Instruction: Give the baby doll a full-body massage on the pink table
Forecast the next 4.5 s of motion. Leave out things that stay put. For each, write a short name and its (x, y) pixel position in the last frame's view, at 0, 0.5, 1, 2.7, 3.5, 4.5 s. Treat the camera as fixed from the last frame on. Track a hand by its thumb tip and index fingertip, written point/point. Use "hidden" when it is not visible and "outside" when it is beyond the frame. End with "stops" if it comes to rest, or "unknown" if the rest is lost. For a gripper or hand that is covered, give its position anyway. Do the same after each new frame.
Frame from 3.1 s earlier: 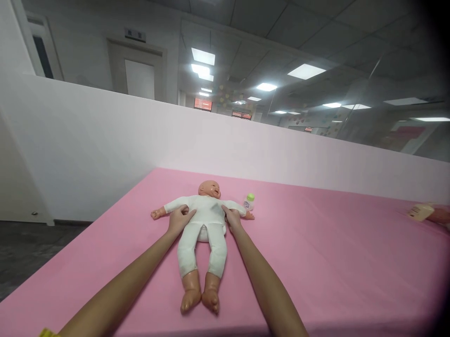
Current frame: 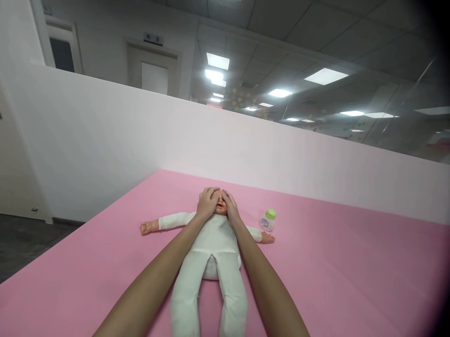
baby doll with white cloth body: (216, 245) (214, 244) (214, 242) (213, 244) (215, 253) (214, 254)
left hand: (217, 194)/(220, 189) (216, 193)/(219, 188) (217, 193)/(219, 188) (228, 195)/(224, 190) (222, 195)/(222, 192) (218, 194)/(220, 193)
right hand: (223, 194)/(223, 190) (225, 195)/(224, 191) (227, 194)/(225, 191) (237, 195)/(226, 199) (230, 197)/(227, 194) unknown

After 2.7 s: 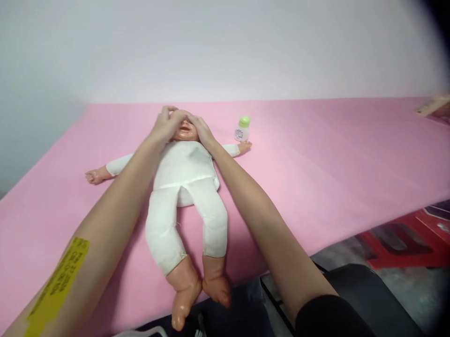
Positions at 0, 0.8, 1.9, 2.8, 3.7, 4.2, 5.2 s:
left hand: (184, 116)/(179, 112) (176, 118)/(177, 115) (170, 119)/(174, 117) stops
right hand: (197, 115)/(186, 124) (189, 120)/(186, 117) unknown

